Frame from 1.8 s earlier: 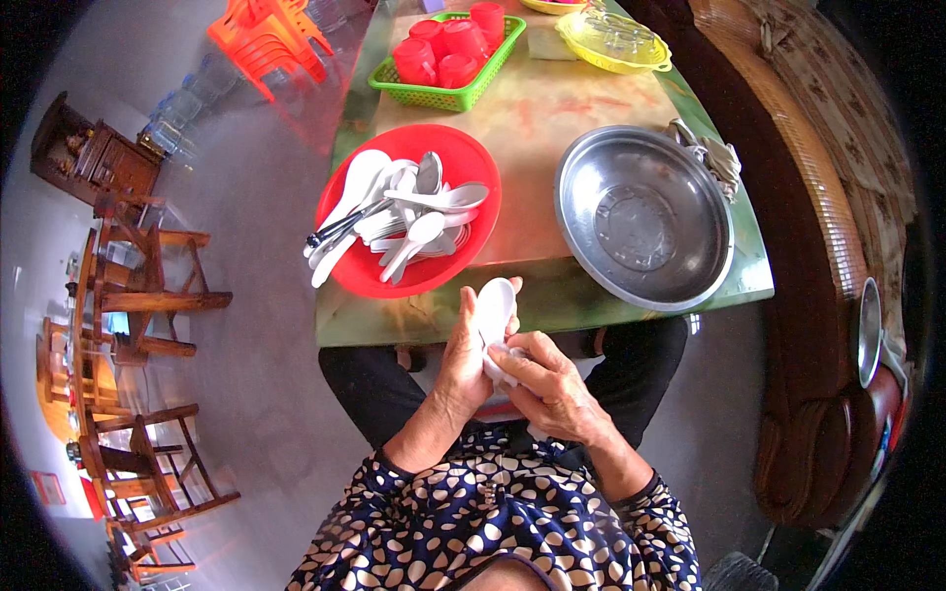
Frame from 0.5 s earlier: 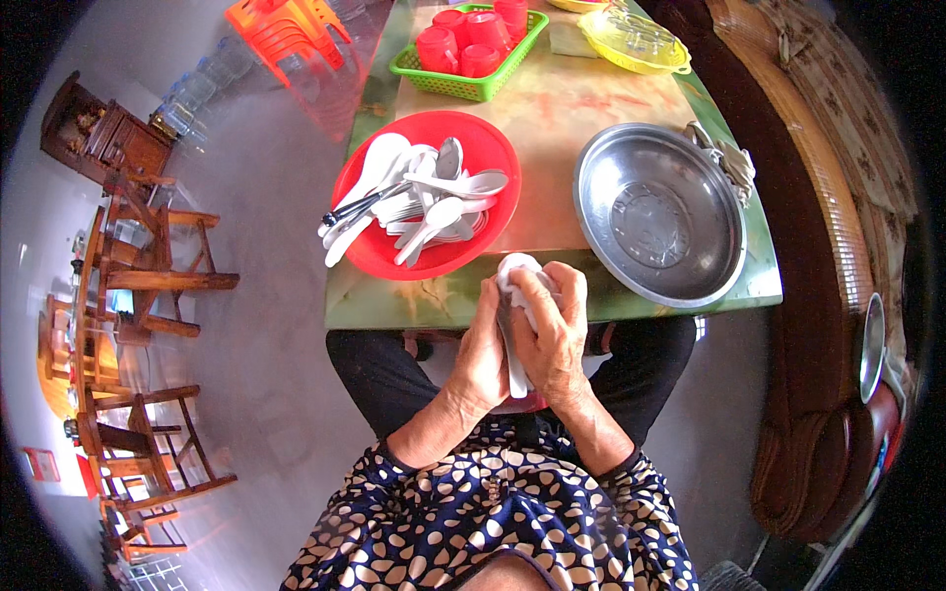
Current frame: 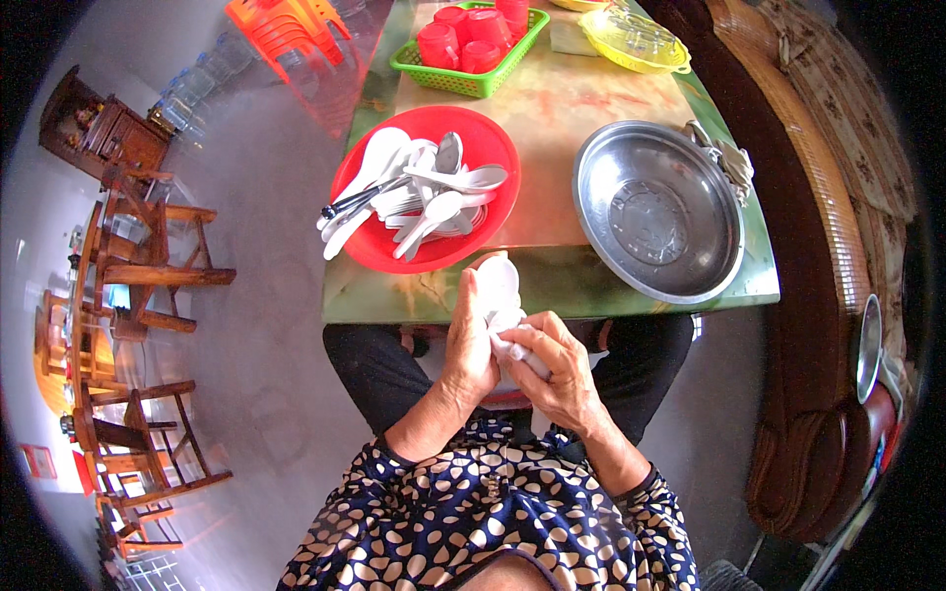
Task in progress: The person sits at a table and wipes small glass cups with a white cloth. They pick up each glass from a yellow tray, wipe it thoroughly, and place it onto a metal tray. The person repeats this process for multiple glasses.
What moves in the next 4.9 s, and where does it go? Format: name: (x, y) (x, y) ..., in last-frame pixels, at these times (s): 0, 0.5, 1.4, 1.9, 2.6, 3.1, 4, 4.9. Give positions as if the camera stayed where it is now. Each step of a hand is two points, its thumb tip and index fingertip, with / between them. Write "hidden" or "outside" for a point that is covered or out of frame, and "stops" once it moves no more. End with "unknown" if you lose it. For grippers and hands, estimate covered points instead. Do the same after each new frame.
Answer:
white soup spoon: (498, 295) (517, 309) (518, 322) (508, 305) (495, 299) (481, 290) (450, 281) (452, 262)
white wiping cloth: (511, 337) (529, 332) (556, 273) (526, 324) (529, 347) (515, 317) (567, 337) (523, 339)
left hand: (460, 271)/(498, 267) (482, 287)/(516, 275) (508, 301)/(525, 295) (498, 299)/(498, 281) (493, 282)/(496, 280) (469, 277)/(473, 271) (429, 258)/(439, 256) (467, 291)/(479, 303)
right hand: (508, 362)/(506, 337) (520, 350)/(522, 328) (553, 266)/(554, 256) (511, 324)/(515, 306) (511, 339)/(508, 333) (517, 335)/(528, 300) (545, 351)/(557, 323) (515, 344)/(517, 319)

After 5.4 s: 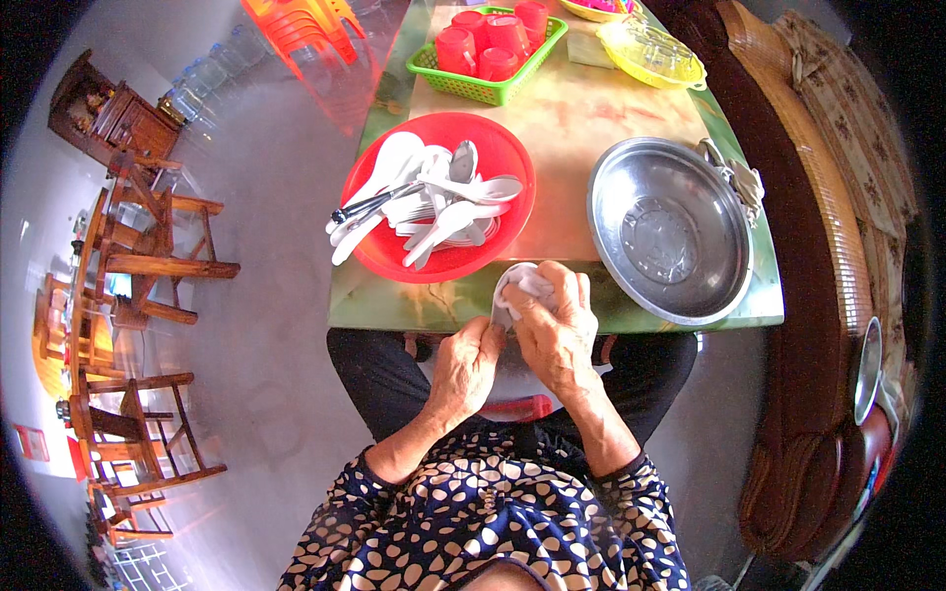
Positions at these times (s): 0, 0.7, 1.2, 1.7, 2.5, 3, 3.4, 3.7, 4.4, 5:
white soup spoon: (507, 300) (527, 323) (513, 295) (427, 226) (400, 158) (384, 166) stops
white wiping cloth: (529, 290) (532, 291) (530, 326) (516, 352) (524, 339) (571, 363) (617, 363) (605, 372) (595, 304) (635, 244)
large steel basin: (670, 232) (670, 232) (670, 232) (670, 232) (670, 232) (670, 232) (671, 228) (652, 193) (504, 137) (499, 125)
left hand: (495, 325)/(495, 342) (511, 345)/(510, 372) (503, 320)/(508, 338) (404, 237)/(396, 240) (409, 182)/(399, 183) (564, 260)/(552, 252) (606, 261)/(609, 264) (583, 244)/(587, 234) (434, 224)/(450, 219) (408, 213)/(419, 202)
right hand: (526, 316)/(513, 291) (543, 300)/(526, 274) (518, 321)/(525, 301) (514, 354)/(513, 341) (522, 343)/(520, 331) (568, 360)/(565, 351) (620, 357)/(610, 351) (607, 366)/(598, 359) (578, 325)/(597, 299) (618, 251)/(626, 223)

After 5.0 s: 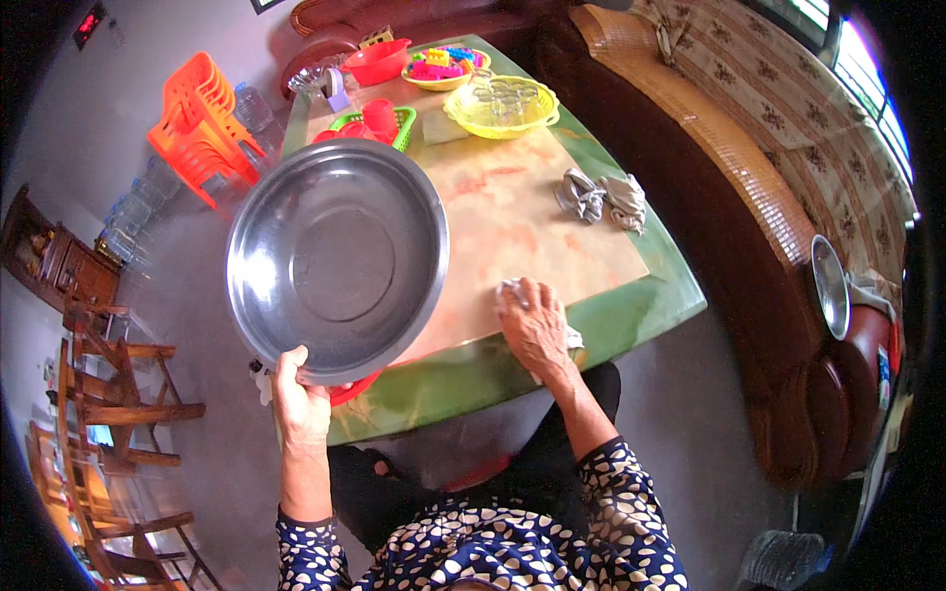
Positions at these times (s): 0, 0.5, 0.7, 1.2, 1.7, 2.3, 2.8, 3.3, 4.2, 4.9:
white wiping cloth: (520, 300) (673, 279) (548, 314) (586, 302) (591, 291) (595, 303) (638, 261) (625, 313) (580, 340) (439, 379)
large steel basin: (337, 262) (333, 269) (351, 264) (478, 261) (507, 252) (518, 241) (514, 263) (528, 264) (534, 251) (534, 251)
left hand: (300, 350)/(308, 336) (301, 352)/(301, 337) (310, 343)/(324, 334) (401, 330)/(411, 322) (433, 320)/(439, 312) (467, 314)/(484, 308) (477, 324)/(490, 321) (491, 318)/(498, 312) (507, 394)/(516, 387) (440, 372)/(445, 360)
right hand: (505, 312)/(505, 284) (663, 283)/(670, 280) (534, 329)/(529, 305) (552, 277)/(560, 248) (551, 274)/(551, 244) (539, 307)/(535, 288) (631, 273)/(635, 249) (626, 336)/(624, 308) (568, 358)/(578, 336) (515, 381)/(526, 348)

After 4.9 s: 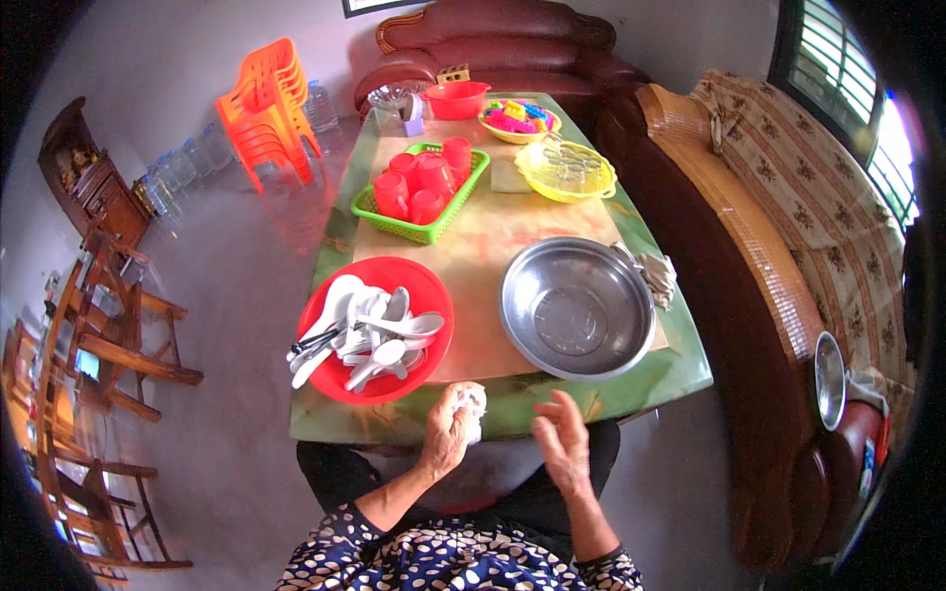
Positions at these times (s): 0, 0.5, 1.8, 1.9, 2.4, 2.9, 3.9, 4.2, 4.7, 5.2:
white wiping cloth: (469, 406) (417, 423) (419, 445) (418, 439) (491, 404) (628, 372) (598, 388) (598, 389) (598, 389) (610, 401)
large steel basin: (576, 309) (575, 306) (564, 269) (577, 261) (770, 288) (879, 407) (892, 346) (891, 349) (889, 340) (865, 372)
left hand: (471, 400)/(479, 391) (387, 377)/(425, 392) (419, 436)/(423, 431) (424, 433)/(426, 427) (511, 403)/(502, 395) (635, 385)/(639, 375) (595, 405)/(600, 382) (592, 404)/(600, 384) (592, 403)/(600, 384) (608, 407)/(610, 396)
right hand: (538, 421)/(552, 395) (606, 356)/(602, 354) (601, 343)/(593, 340) (611, 340)/(601, 336) (762, 390)/(750, 389) (853, 481)/(843, 483) unknown

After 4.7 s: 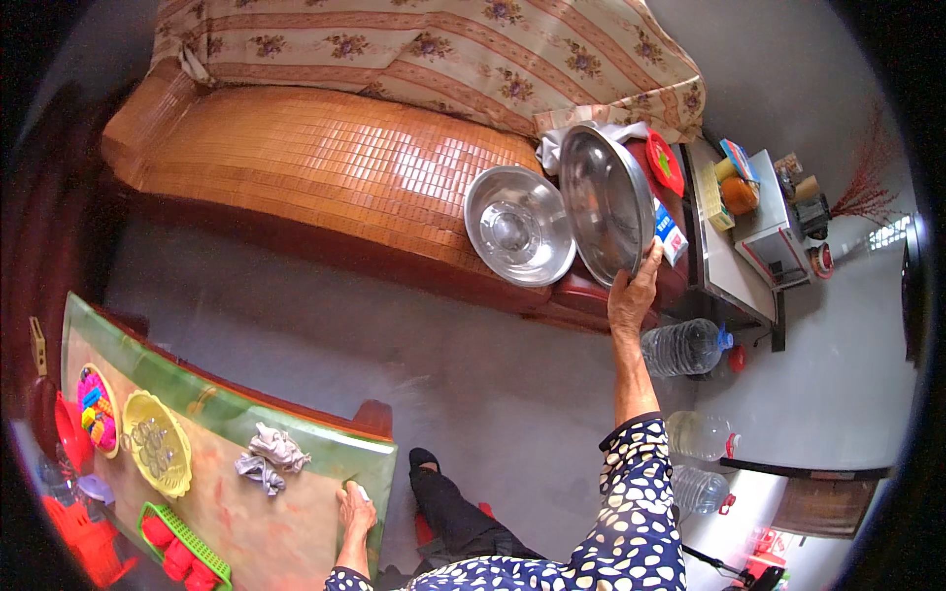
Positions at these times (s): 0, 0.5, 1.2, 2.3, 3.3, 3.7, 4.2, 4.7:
white wiping cloth: (358, 492) (372, 488) outside outside outside (337, 564) (348, 520) (341, 569)
large steel basin: (606, 205) (579, 256) (283, 541) (257, 544) (253, 551) stops
left hand: (368, 504)/(354, 490) (376, 493)/(367, 483) outside outside outside/(340, 583) outside/(349, 569) (353, 574)/(361, 567) outside
right hand: (628, 265)/(662, 239) (585, 298)/(589, 292) (350, 522)/(351, 506) (305, 512)/(305, 507) outside (341, 563)/(328, 560) (324, 519)/(341, 515) (324, 571)/(329, 567)

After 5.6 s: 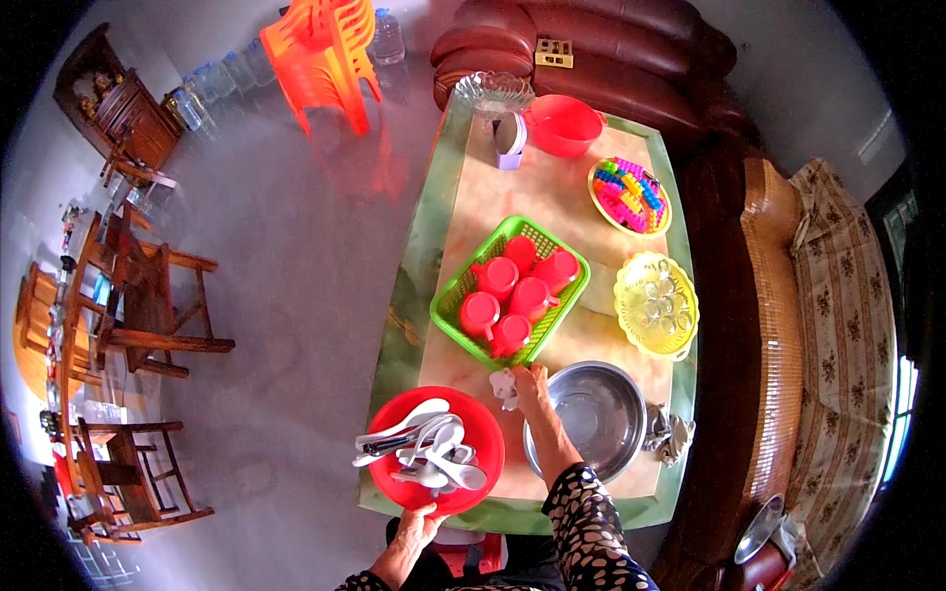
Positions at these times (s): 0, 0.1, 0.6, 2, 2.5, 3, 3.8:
white wiping cloth: (506, 389) (504, 366) (506, 346) (642, 373) (634, 363) (652, 391) (645, 557)
red bowl of spoons: (436, 451) (436, 446) (439, 432) (446, 372) stops
green basket of red cups: (510, 293) (506, 272) (504, 249) stops
yellow tray of small glasses: (656, 304) (656, 304) (656, 304) (659, 307) (653, 304) (666, 328) (682, 495)
left hand: (437, 504)/(429, 483) (436, 502)/(430, 480) (435, 491)/(431, 472) (502, 508)/(485, 471) (502, 508)/(484, 472) (504, 506)/(485, 471) (534, 456)/(521, 434)
right hand: (513, 364)/(507, 369) (511, 341)/(507, 349) (515, 322)/(514, 334) (654, 351)/(646, 348) (635, 357)/(645, 344) (663, 375)/(662, 368) (661, 543)/(659, 535)

